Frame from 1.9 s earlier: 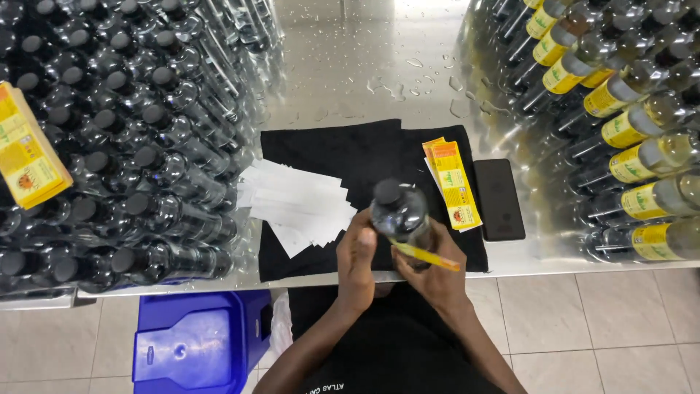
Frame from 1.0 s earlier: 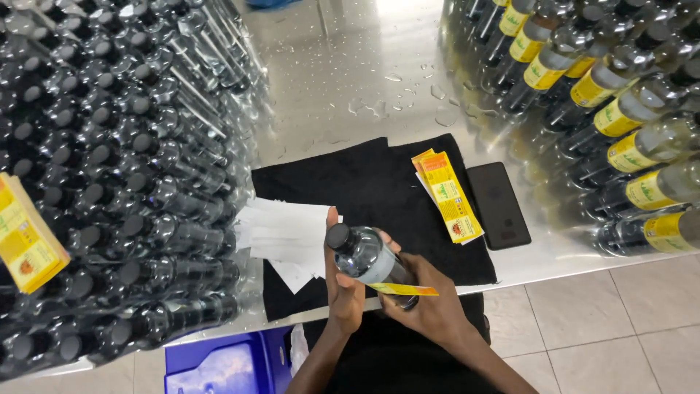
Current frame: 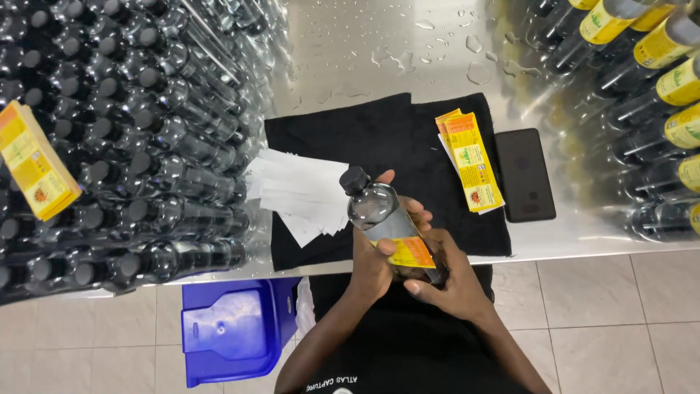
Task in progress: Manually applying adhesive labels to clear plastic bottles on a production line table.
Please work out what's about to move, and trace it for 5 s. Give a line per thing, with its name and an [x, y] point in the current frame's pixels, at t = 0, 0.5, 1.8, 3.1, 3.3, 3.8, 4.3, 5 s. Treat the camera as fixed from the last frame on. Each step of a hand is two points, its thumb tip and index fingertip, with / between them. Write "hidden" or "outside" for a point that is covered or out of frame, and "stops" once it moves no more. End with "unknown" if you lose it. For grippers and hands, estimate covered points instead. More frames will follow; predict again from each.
clear bottle with yellow label: [394, 230] [380, 283] [392, 239] [625, 123] [619, 83] [617, 51] [626, 47] [613, 48]
left hand: [394, 252]/[385, 172] [382, 307]/[381, 226] [405, 237]/[379, 184] [384, 241]/[352, 206] [348, 229]/[323, 217] [348, 228]/[329, 223] [347, 223]/[334, 219] [403, 294]/[417, 202]
right hand: [403, 286]/[411, 238] [391, 330]/[412, 278] [399, 275]/[429, 242] [580, 145]/[619, 133] [572, 113]/[604, 101] [579, 87]/[609, 82] [586, 87]/[636, 66] [477, 254]/[428, 218]

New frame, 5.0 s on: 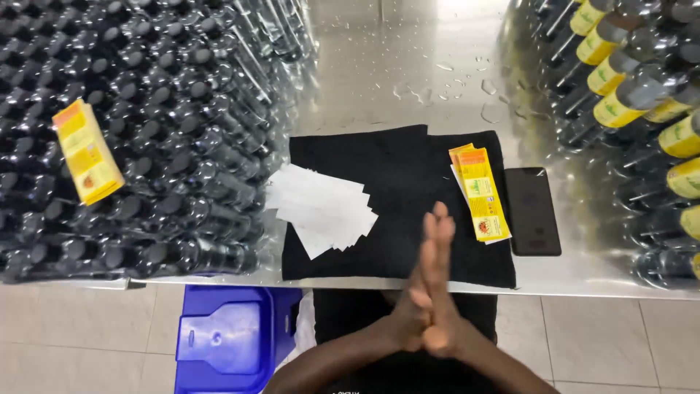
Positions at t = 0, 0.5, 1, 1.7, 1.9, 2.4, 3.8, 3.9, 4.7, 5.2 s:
clear bottle with black cap: hidden hidden hidden hidden hidden [279, 2] [378, 128] [398, 170] [409, 209] [410, 199]
left hand: [415, 300]/[433, 220] [366, 354]/[391, 237] [401, 309]/[409, 219] [475, 251]/[444, 219] [446, 286]/[457, 229] [319, 32]/[272, 28] [397, 141]/[366, 123] [419, 186]/[387, 163] [407, 222]/[394, 204] [404, 210]/[396, 196]
right hand: [486, 278]/[441, 238] outside/[398, 284] [430, 346]/[406, 272] [423, 211]/[410, 194] [426, 329]/[420, 239] [470, 269]/[469, 256] [437, 248]/[450, 227] [423, 243]/[442, 215] [412, 230]/[429, 214] [418, 227]/[439, 205]

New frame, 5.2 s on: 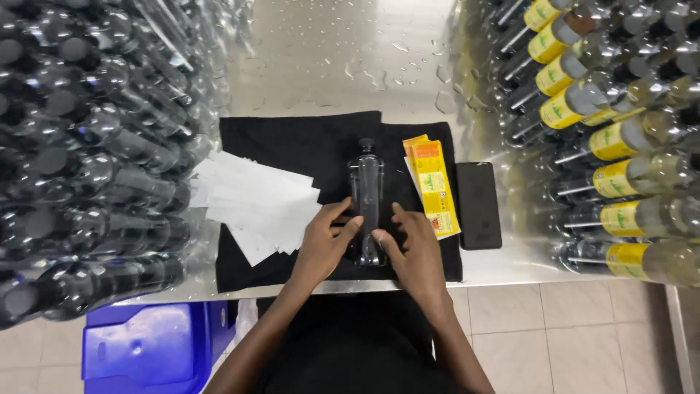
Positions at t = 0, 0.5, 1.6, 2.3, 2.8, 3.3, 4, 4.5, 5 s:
yellow adhesive label: [435, 188] [435, 190] [414, 247] [411, 281] [416, 274] [406, 292] [388, 272] [391, 282] [475, 265]
white label backing strip: hidden hidden [410, 247] [409, 281] [380, 254] [393, 313] [372, 253] [368, 281] [256, 196]
left hand: [362, 217]/[350, 197] [345, 219]/[345, 200] [385, 242]/[388, 230] [404, 263]/[401, 257] [346, 237]/[343, 232] [386, 280]/[389, 275] [387, 335]/[382, 271] [344, 270]/[372, 266] [216, 168]/[214, 155]
right hand: [376, 234]/[396, 207] [432, 246]/[427, 227] [460, 269]/[468, 257] [404, 271]/[410, 254] [438, 289]/[437, 287] [438, 304]/[434, 271] [411, 284]/[409, 275] [401, 305]/[398, 294] [524, 295]/[522, 285]

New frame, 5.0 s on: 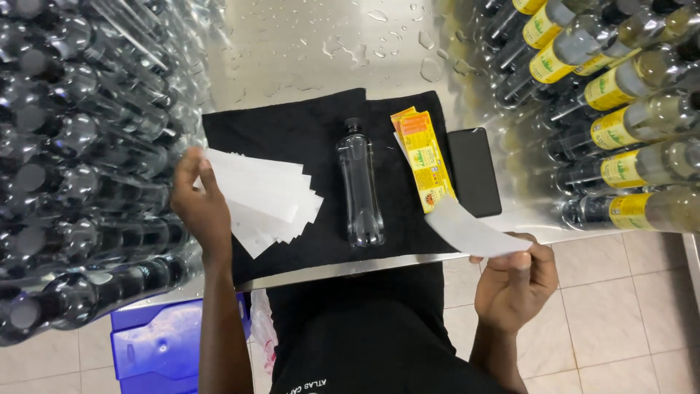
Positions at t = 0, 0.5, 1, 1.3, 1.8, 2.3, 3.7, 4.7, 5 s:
yellow adhesive label: [472, 232] [379, 235] [359, 236] [364, 222] [360, 219] [370, 213] [365, 175] stops
left hand: [202, 165]/[198, 152] [367, 227]/[376, 221] [350, 224]/[343, 209] [353, 218]/[347, 203] [352, 224]/[344, 205] [350, 212]/[348, 204] [344, 174]/[337, 162] [345, 173]/[338, 164] [346, 172]/[338, 169]
right hand: [522, 257]/[520, 247] [401, 289]/[389, 283] [508, 232]/[507, 220] [491, 211]/[495, 197] [432, 219]/[421, 208] [390, 212]/[394, 215] [382, 165]/[388, 169] [383, 167]/[390, 173] [379, 172]/[388, 175]

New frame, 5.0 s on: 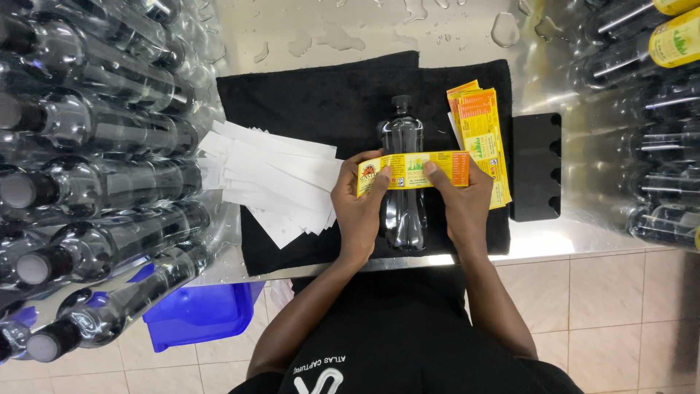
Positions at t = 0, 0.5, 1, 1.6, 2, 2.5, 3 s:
clear bottle with black cap: [404, 177] [407, 173] [464, 195] [455, 217] [441, 220] [416, 220] [416, 223]
yellow adhesive label: [412, 171] [414, 169] [462, 224] [457, 253] [442, 259] [408, 245] [411, 247]
left hand: [392, 172]/[381, 164] [399, 174]/[384, 150] [439, 241]/[385, 182] [435, 262]/[439, 214] [437, 271]/[427, 194] [383, 215]/[418, 181] [385, 218]/[408, 185]
right hand: [426, 166]/[435, 169] [424, 185]/[438, 165] [431, 249]/[447, 205] [425, 232]/[479, 215] [417, 232]/[480, 221] [545, 276]/[542, 233] [552, 281]/[542, 244]

